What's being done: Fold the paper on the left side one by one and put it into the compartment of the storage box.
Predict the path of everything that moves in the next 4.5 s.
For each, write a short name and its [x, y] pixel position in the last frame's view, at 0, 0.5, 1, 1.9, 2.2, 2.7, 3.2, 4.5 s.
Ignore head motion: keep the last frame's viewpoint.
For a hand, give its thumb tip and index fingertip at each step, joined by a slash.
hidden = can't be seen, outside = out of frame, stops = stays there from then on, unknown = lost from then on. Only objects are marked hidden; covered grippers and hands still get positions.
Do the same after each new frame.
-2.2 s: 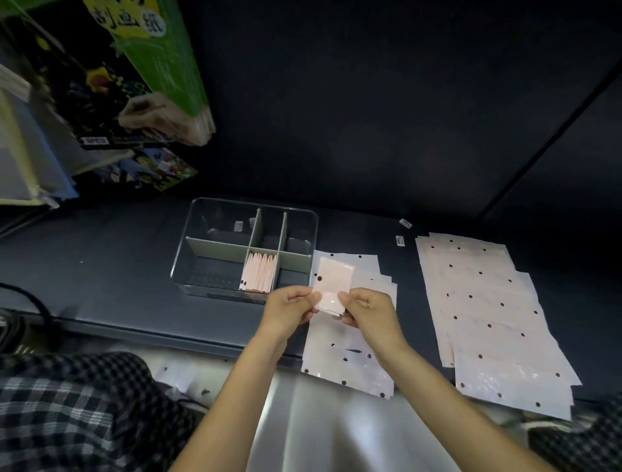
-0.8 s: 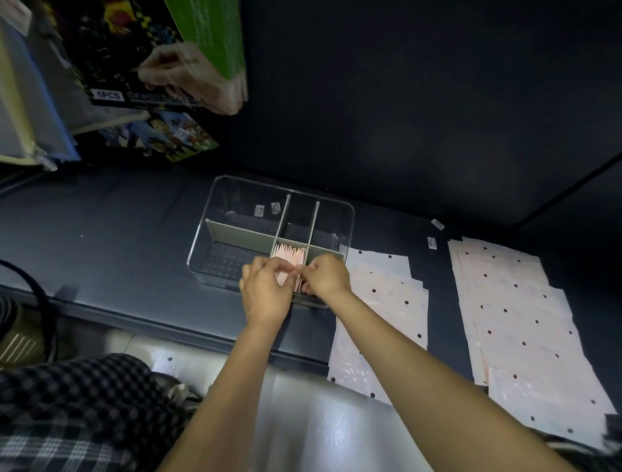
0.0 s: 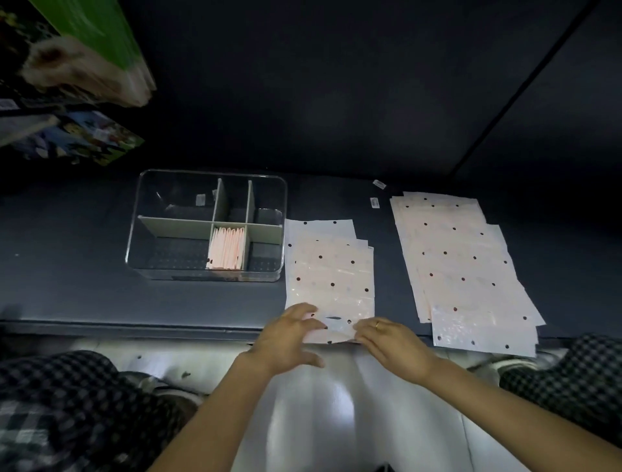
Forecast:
pink polka-dot bag: [330, 294] [354, 294] [345, 286] [337, 275] [338, 275] [336, 281] [337, 282] [341, 289]
left hand: [326, 360]/[327, 322] [322, 288]/[324, 275] [337, 307]/[327, 288] [345, 347]/[328, 299] [344, 345]/[324, 298] [339, 347]/[325, 299] [334, 336]/[324, 298] [311, 287]/[298, 293]
right hand: [353, 335]/[358, 334] [374, 280]/[374, 288] [359, 300]/[363, 300] [363, 255]/[358, 259] [361, 256]/[359, 257] [347, 333]/[355, 309] [361, 325]/[360, 312] [371, 286]/[374, 301]

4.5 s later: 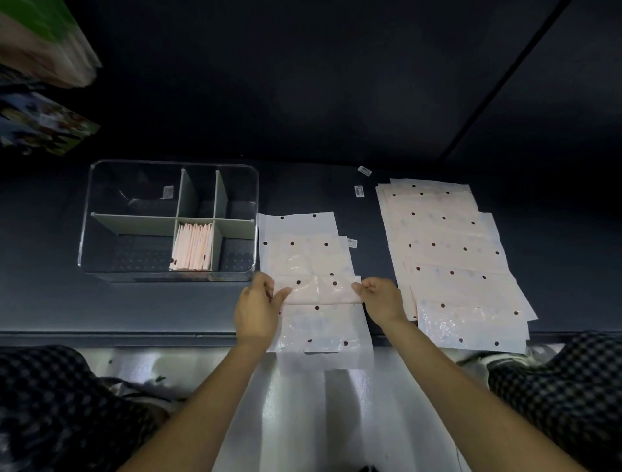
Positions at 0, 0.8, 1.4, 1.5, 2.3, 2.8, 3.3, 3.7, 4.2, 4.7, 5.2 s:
pink polka-dot bag: [317, 290] [315, 290] [310, 288] [310, 287] [312, 284] [322, 298] [342, 321] [343, 345] [346, 335] [340, 338] [336, 348]
left hand: [288, 286]/[273, 293] [324, 331]/[318, 286] [302, 340]/[306, 297] [302, 340]/[306, 297] [302, 312]/[293, 276] [311, 294]/[314, 300] [321, 311]/[325, 318] [311, 309]/[324, 307] [312, 297]/[322, 289] [319, 288]/[329, 308] [334, 296]/[340, 304]
right hand: [354, 283]/[357, 298] [348, 284]/[349, 271] [334, 317]/[349, 277] [335, 303]/[347, 275] [335, 282]/[337, 279] [332, 304]/[332, 301] [337, 306]/[339, 321] [356, 307]/[346, 309] [357, 298]/[360, 313] [357, 302]/[350, 315] [339, 302]/[331, 307]

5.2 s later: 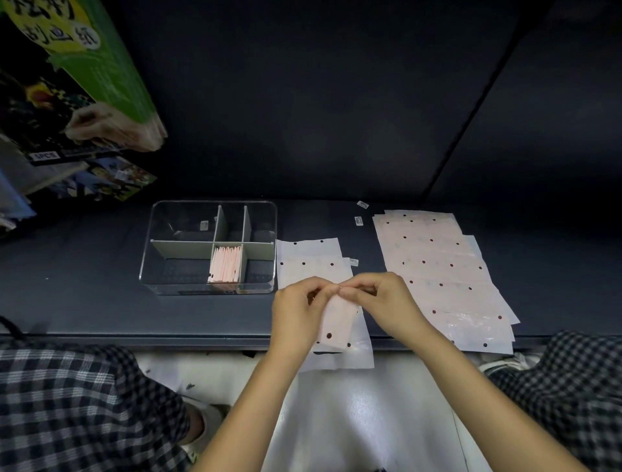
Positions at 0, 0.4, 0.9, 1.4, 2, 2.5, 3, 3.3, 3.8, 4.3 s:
pink polka-dot bag: [337, 320] [345, 303] [306, 283] [252, 255] [254, 263] [248, 263] [248, 261] [251, 267] stops
pink polka-dot bag: [359, 336] [359, 336] [359, 336] [359, 336] [359, 336] [311, 294] [316, 297] [315, 291] [320, 286] [318, 283]
left hand: [335, 285]/[339, 291] [328, 303]/[331, 301] [289, 290]/[290, 285] [248, 268]/[247, 268] [238, 271]/[238, 266] [239, 274]/[246, 266] [259, 277]/[255, 271] [314, 315]/[300, 310] [304, 317]/[312, 308] [291, 288]/[295, 289]
right hand: [339, 290]/[333, 292] [352, 276]/[348, 275] [319, 289]/[316, 289] [330, 322]/[326, 308] [332, 344]/[332, 314] [339, 342]/[340, 329] [342, 319]/[337, 324] [336, 307]/[335, 314] [337, 306]/[332, 299] [347, 300]/[343, 300]

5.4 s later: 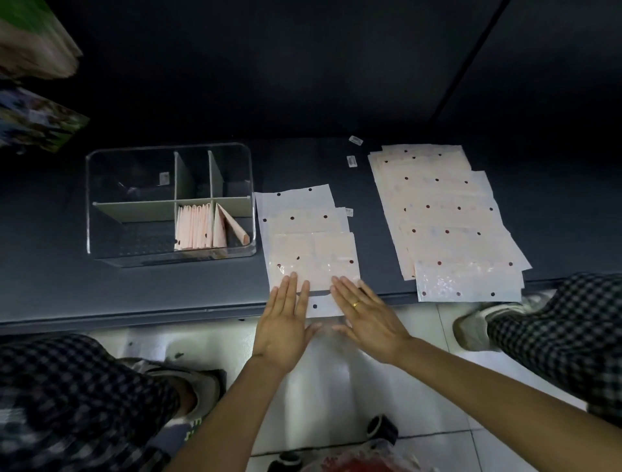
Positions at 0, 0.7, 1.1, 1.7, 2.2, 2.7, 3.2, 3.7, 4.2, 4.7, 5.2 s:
pink polka-dot bag: [314, 262] [312, 261] [313, 261] [315, 253] [316, 251] [312, 250] [323, 259] [328, 277] [321, 269] [324, 265] [324, 271]
left hand: [320, 317]/[303, 277] [295, 291]/[285, 285] [292, 284]/[290, 284] [289, 254]/[280, 247] [324, 289]/[312, 252] [326, 292]/[320, 256] [327, 285]/[322, 264] [310, 314]/[320, 298] [314, 284]/[310, 291] [320, 291]/[316, 279] [340, 325]/[330, 281]
right hand: [333, 322]/[336, 285] [345, 286]/[348, 287] [338, 282]/[339, 281] [348, 249]/[359, 254] [346, 245]/[358, 250] [331, 248]/[336, 234] [337, 263]/[346, 259] [363, 282]/[354, 277] [330, 277]/[332, 282] [332, 276]/[337, 283] [331, 259]/[332, 266]

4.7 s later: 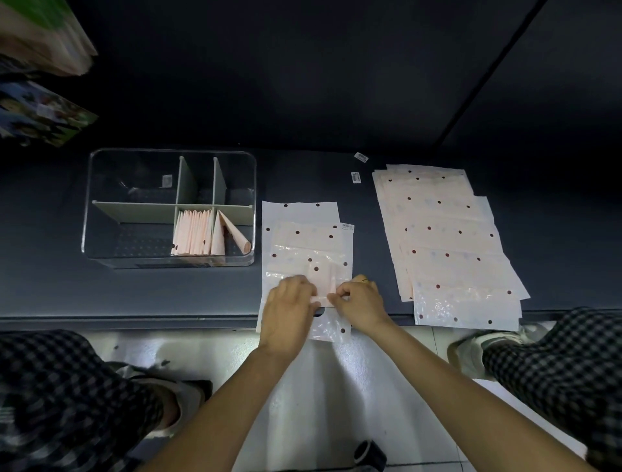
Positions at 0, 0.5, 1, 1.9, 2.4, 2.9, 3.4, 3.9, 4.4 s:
pink polka-dot bag: [227, 234] [227, 234] [227, 234] [227, 234] [219, 227] [209, 219] [205, 219] [217, 229] [217, 229]
pink polka-dot bag: [322, 280] [322, 287] [322, 283] [312, 271] [287, 241] [242, 226] [233, 236] [232, 232] [227, 218]
pink polka-dot bag: [294, 266] [294, 266] [294, 266] [294, 266] [294, 266] [294, 266] [294, 266] [294, 266] [314, 267]
left hand: [316, 307]/[312, 294] [334, 344]/[327, 297] [331, 350]/[324, 302] [291, 271]/[293, 274] [237, 224]/[243, 231] [218, 230]/[217, 235] [212, 238]/[223, 224] [229, 253]/[229, 239] [249, 247]/[250, 232]
right hand: [329, 292]/[333, 300] [329, 275]/[330, 282] [313, 258]/[307, 253] [315, 264]/[321, 255] [294, 236]/[293, 242] [242, 219]/[246, 224] [228, 236]/[228, 246] [336, 357]/[338, 315] [359, 276]/[363, 283]

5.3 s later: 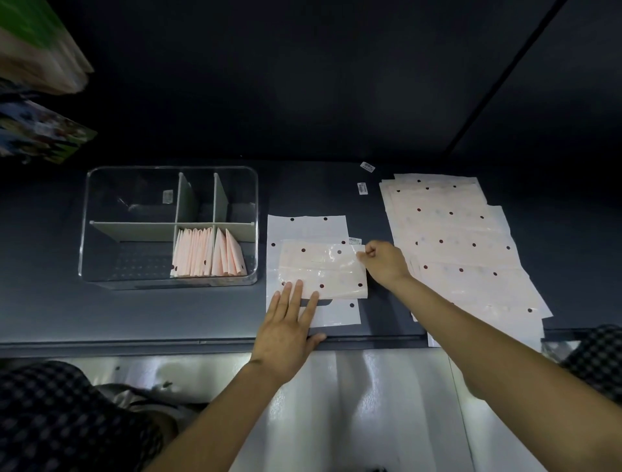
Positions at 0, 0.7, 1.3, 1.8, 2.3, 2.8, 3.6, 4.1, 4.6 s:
pink polka-dot bag: [323, 271] [321, 276] [319, 274] [321, 292] [323, 297] [325, 295] [315, 298] [318, 297] [324, 305]
left hand: [324, 328]/[315, 286] [302, 327]/[297, 286] [298, 311]/[287, 287] [296, 304]/[299, 282] [285, 301]/[272, 315] [335, 327]/[319, 279] [321, 340]/[319, 293] [312, 341]/[317, 299] [318, 331]/[317, 297]
right hand: [362, 253]/[367, 262] [350, 333]/[357, 292] [343, 309]/[348, 304] [352, 305]/[353, 306] [358, 288]/[369, 297] [358, 284]/[364, 291] [314, 317]/[327, 276] [343, 284]/[342, 270] [345, 299]/[353, 297]

